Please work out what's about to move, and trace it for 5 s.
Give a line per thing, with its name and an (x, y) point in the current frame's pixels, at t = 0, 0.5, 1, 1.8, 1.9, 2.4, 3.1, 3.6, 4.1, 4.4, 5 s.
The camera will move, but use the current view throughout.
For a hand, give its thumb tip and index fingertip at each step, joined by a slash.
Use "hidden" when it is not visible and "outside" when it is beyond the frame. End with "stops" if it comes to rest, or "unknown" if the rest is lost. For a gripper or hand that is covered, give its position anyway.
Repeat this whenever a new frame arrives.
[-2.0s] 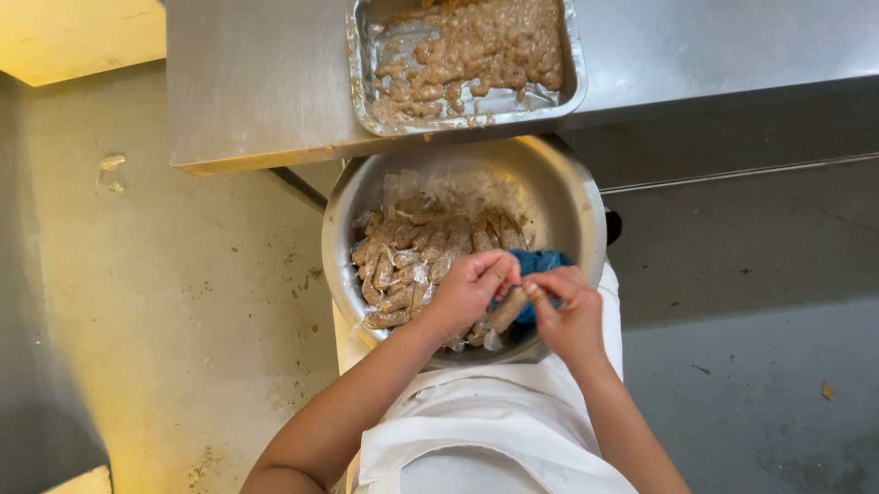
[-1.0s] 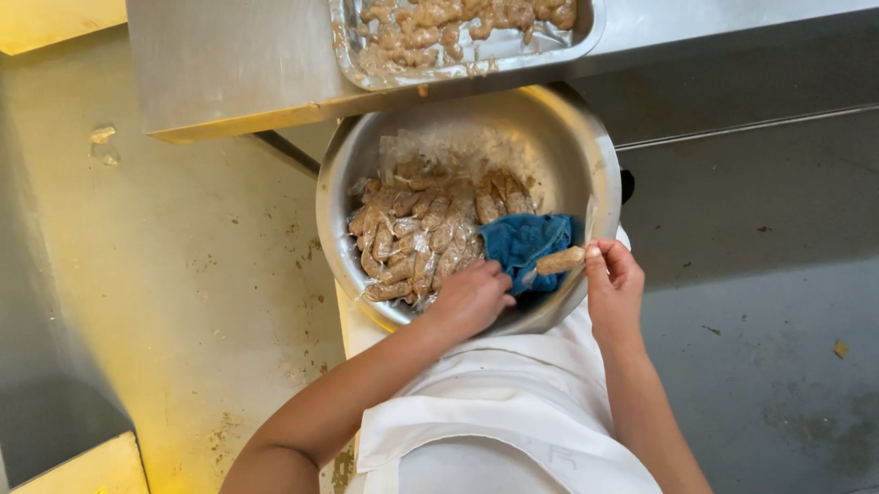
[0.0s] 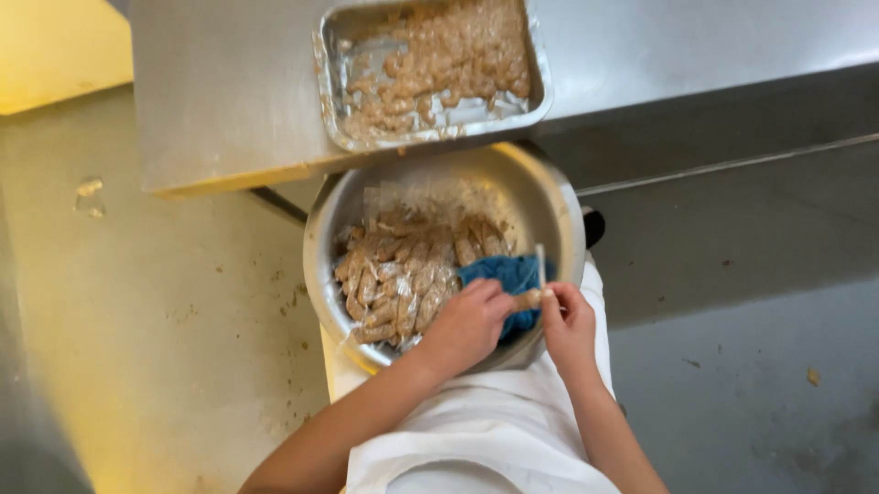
plastic-wrapped sausage: (525, 301) (513, 305) (511, 319) (528, 325) (532, 325) (524, 311) (538, 249) hidden hidden hidden hidden
plastic-wrapped sausage: hidden hidden hidden hidden hidden hidden hidden hidden (515, 275) (501, 291) (501, 323)
blue cloth: (503, 281) (503, 281) (503, 281) (503, 281) (503, 281) (527, 292) (527, 310) stops
left hand: (510, 316)/(510, 321) (509, 312)/(519, 295) (504, 316)/(501, 316) (529, 284)/(528, 282) (523, 290)/(523, 277) (527, 297)/(522, 289) (542, 251)/(550, 243) (490, 254)/(468, 258) (506, 301)/(506, 286) (512, 259)/(517, 244) (492, 243)/(498, 268)
right hand: (547, 293)/(543, 291) (523, 302)/(518, 301) (515, 310)/(519, 300) (532, 301)/(523, 297) (538, 298)/(527, 297) (526, 310)/(521, 307) (579, 289)/(558, 280) (534, 309)/(521, 295) (530, 253)/(518, 245) (516, 263)/(506, 262) (495, 299)/(484, 304)

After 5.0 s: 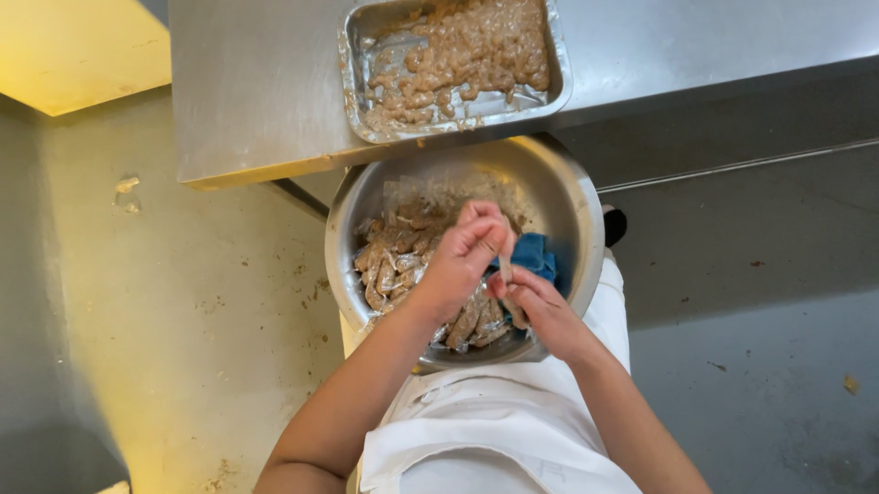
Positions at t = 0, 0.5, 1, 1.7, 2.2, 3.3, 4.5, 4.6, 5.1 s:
plastic-wrapped sausage: (515, 309) (560, 286) (532, 288) (533, 309) (515, 323) (652, 316) (566, 264) (535, 269) (553, 265)
left hand: (508, 229)/(513, 254) (500, 297)/(505, 290) (498, 300)/(497, 304) (528, 290)/(525, 297) (537, 267)/(541, 262) (530, 104)/(532, 97) (535, 231)/(534, 196) (539, 237)/(535, 230) (533, 270)/(537, 233)
right hand: (510, 287)/(499, 291) (565, 277)/(552, 283) (565, 279)/(555, 275) (551, 278)/(549, 280) (529, 288)/(521, 290) (656, 290)/(641, 306) (562, 248)/(562, 253) (540, 250)/(542, 255) (554, 254)/(550, 254)

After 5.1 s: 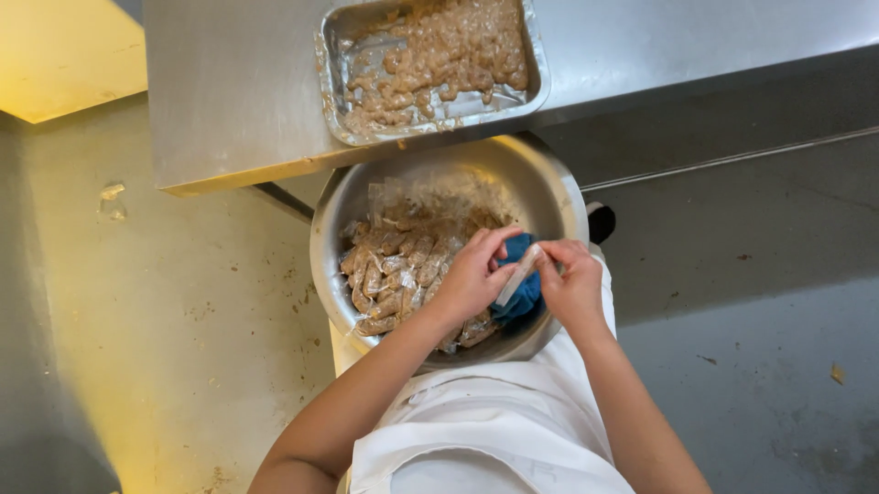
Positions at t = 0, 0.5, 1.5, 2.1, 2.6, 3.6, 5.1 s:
plastic-wrapped sausage: (537, 261) (534, 259) (532, 307) (521, 299) (518, 306) (539, 316) hidden
blue cloth: (518, 281) (518, 281) (518, 281) (518, 281) (518, 281) (535, 269) (519, 267)
left hand: (517, 266)/(520, 229) (538, 275)/(545, 288) (501, 288)/(495, 290) (512, 296)/(517, 286) (515, 301)/(512, 301) (530, 277)/(531, 263) unknown
right hand: (538, 250)/(534, 249) (555, 242)/(547, 244) (551, 282)/(545, 285) (536, 288)/(535, 283) (523, 298)/(526, 288) (546, 288)/(534, 289) (566, 291)/(554, 278)

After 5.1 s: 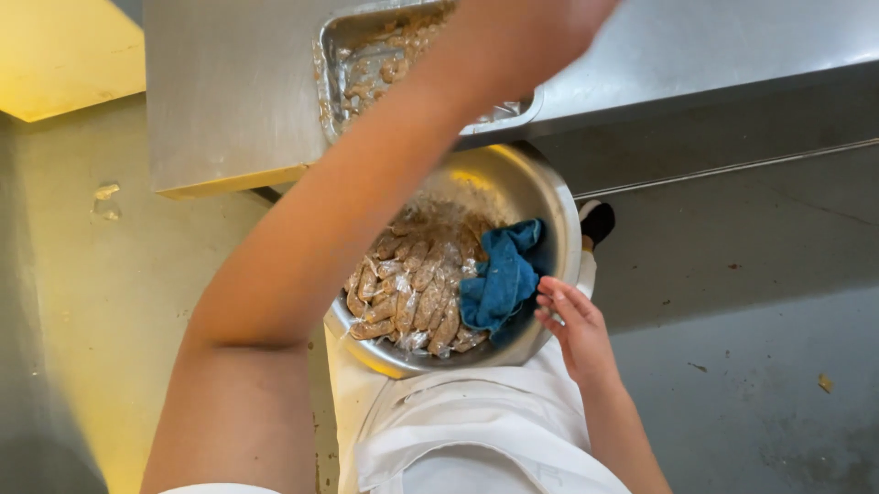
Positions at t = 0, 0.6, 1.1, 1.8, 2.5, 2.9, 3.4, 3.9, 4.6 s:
plastic-wrapped sausage: hidden (471, 277) (490, 304) (511, 320) (530, 310) (541, 305) (530, 305) (522, 307) (513, 288)
right hand: (557, 292)/(546, 279) (498, 275)/(484, 277) (508, 259)/(498, 242) (510, 283)/(498, 299) (519, 297)/(498, 288) (524, 290)/(516, 297) (560, 278)/(553, 280) (544, 282)/(532, 289) (513, 305)/(504, 313)

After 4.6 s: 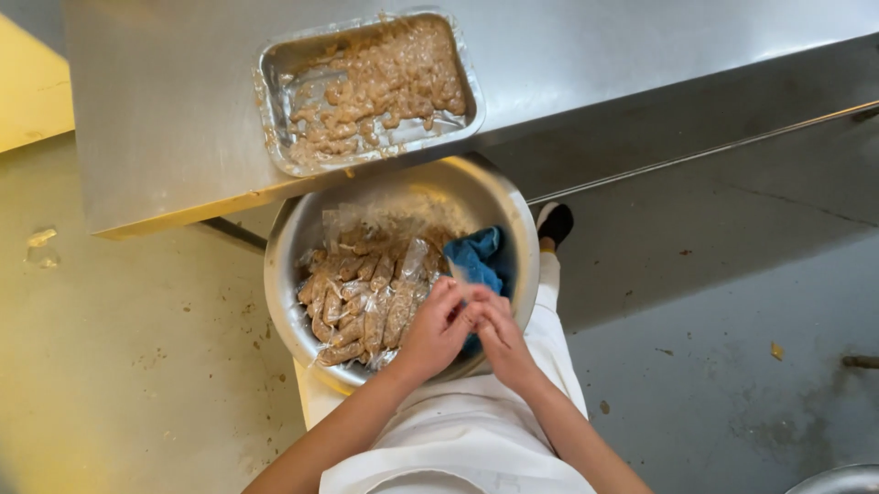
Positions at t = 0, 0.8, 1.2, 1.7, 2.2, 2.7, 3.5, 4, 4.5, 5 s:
plastic-wrapped sausage: (476, 301) (463, 278) (465, 272) (470, 310) (475, 316) (467, 307) (500, 309) (503, 272) hidden hidden
blue cloth: (475, 259) (475, 259) (475, 259) (475, 259) (475, 259) (475, 259) (475, 259) (486, 280) (471, 270) (471, 270)
left hand: (478, 305)/(482, 291) (478, 308)/(481, 335) (473, 298)/(480, 328) (465, 291)/(461, 261) (471, 316)/(467, 315) (472, 300)/(471, 300) (492, 288)/(487, 267) (497, 257)/(496, 245) (535, 89)/(513, 98) (448, 294)/(446, 289)
right hand: (480, 317)/(472, 326) (490, 268)/(479, 265) (491, 270)/(487, 272) (478, 299)/(479, 291) (483, 309)/(479, 297) (479, 303)/(477, 295) (504, 288)/(497, 288) (502, 293)/(496, 292) (513, 290)/(507, 272) (475, 289)/(462, 280)

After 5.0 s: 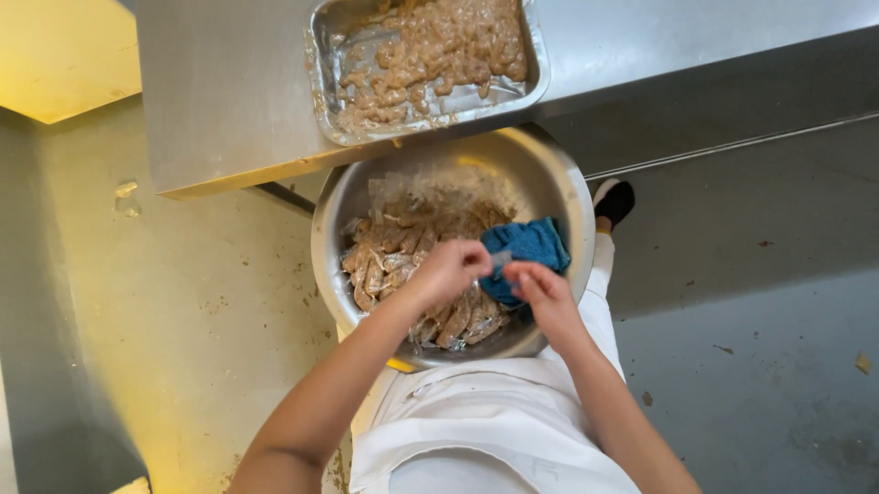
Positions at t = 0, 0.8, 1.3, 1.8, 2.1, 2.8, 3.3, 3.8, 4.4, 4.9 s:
plastic-wrapped sausage: (467, 277) (500, 319) (518, 317) (619, 312) (584, 315) (520, 320) (514, 305) (517, 299) (530, 285) (524, 303)
left hand: (492, 275)/(489, 270) (472, 213)/(482, 236) (506, 295)/(516, 271) (533, 184)/(536, 171) (494, 169)/(512, 125) (500, 262)/(508, 270) (474, 328)/(475, 324) (499, 289)/(500, 290) (497, 305)/(494, 303) (519, 299)/(515, 298)
right hand: (521, 273)/(507, 262) (507, 293)/(496, 293) (511, 282)/(493, 277) (620, 285)/(600, 303) (580, 262)/(570, 263) (534, 265)/(526, 274) (540, 288)/(534, 286) (545, 284)/(539, 284) (552, 281)/(549, 275) (530, 294)/(531, 281)

